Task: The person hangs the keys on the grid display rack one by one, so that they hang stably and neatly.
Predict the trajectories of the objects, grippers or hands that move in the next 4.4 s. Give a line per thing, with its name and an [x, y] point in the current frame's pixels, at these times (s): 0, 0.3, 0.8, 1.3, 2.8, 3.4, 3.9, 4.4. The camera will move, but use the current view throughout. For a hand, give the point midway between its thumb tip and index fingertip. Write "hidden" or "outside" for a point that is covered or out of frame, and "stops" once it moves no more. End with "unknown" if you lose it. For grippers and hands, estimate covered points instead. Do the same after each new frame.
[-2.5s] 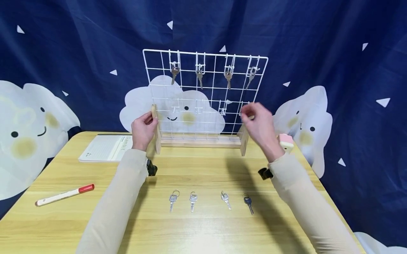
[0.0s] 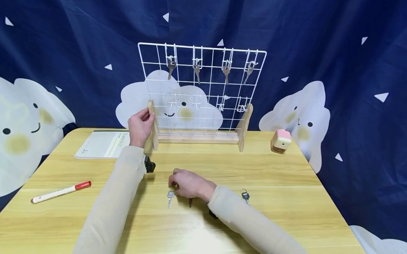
silver key with ring: [170, 195] [172, 196] [173, 187] [176, 172] [176, 136] [173, 123] [172, 115] [173, 114]
right hand: [171, 192] [173, 191] [172, 182] [176, 167] [176, 129] [171, 115] [170, 107] [172, 107]

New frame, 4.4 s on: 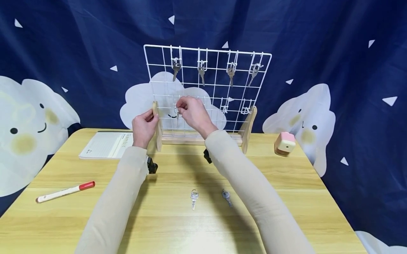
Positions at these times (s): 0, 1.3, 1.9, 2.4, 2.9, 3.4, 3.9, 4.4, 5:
silver key with ring: [194, 198] [194, 198] [194, 198] [194, 198] [194, 198] [195, 194] [197, 181] [199, 168] [201, 147]
right hand: [176, 108] [181, 141] [191, 171] [193, 187] [192, 193] [195, 190] [197, 177] [199, 162] [201, 142]

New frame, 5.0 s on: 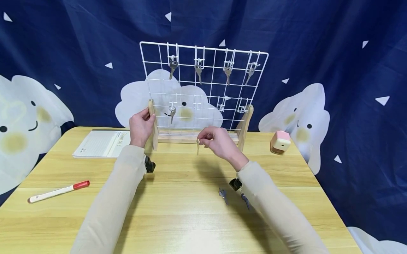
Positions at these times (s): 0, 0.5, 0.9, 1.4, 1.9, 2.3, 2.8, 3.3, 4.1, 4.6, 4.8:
silver key with ring: [198, 145] [199, 135] [198, 122] [197, 116] [196, 114] stops
right hand: [198, 140] [199, 129] [197, 115] [197, 109] [199, 109] [201, 117] [208, 140] [214, 165] [218, 187] [219, 190] [221, 189]

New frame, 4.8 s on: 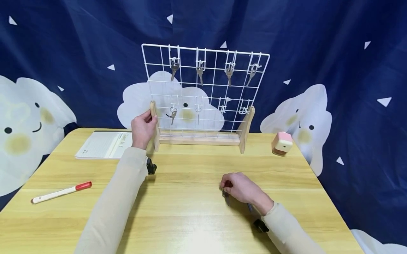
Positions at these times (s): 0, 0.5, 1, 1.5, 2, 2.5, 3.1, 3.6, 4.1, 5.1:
silver key with ring: [225, 195] [224, 187] [222, 170] [225, 153] [225, 141] [223, 130] [223, 120] [222, 117] stops
right hand: [222, 190] [224, 181] [224, 166] [226, 147] [226, 134] [227, 124] [226, 114] [226, 112] [229, 115] [233, 158]

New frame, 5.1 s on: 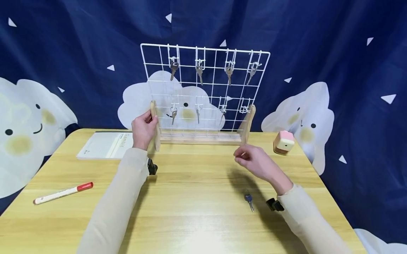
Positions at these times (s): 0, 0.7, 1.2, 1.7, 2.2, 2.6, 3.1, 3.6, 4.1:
silver key with ring: [249, 199] [249, 199] [248, 198] [247, 199] [246, 198] [243, 184] [243, 169] [248, 154] [252, 137]
right hand: [234, 158] [242, 189] [246, 197] [245, 195] [246, 192] [245, 181] [245, 165] [249, 150] [252, 133]

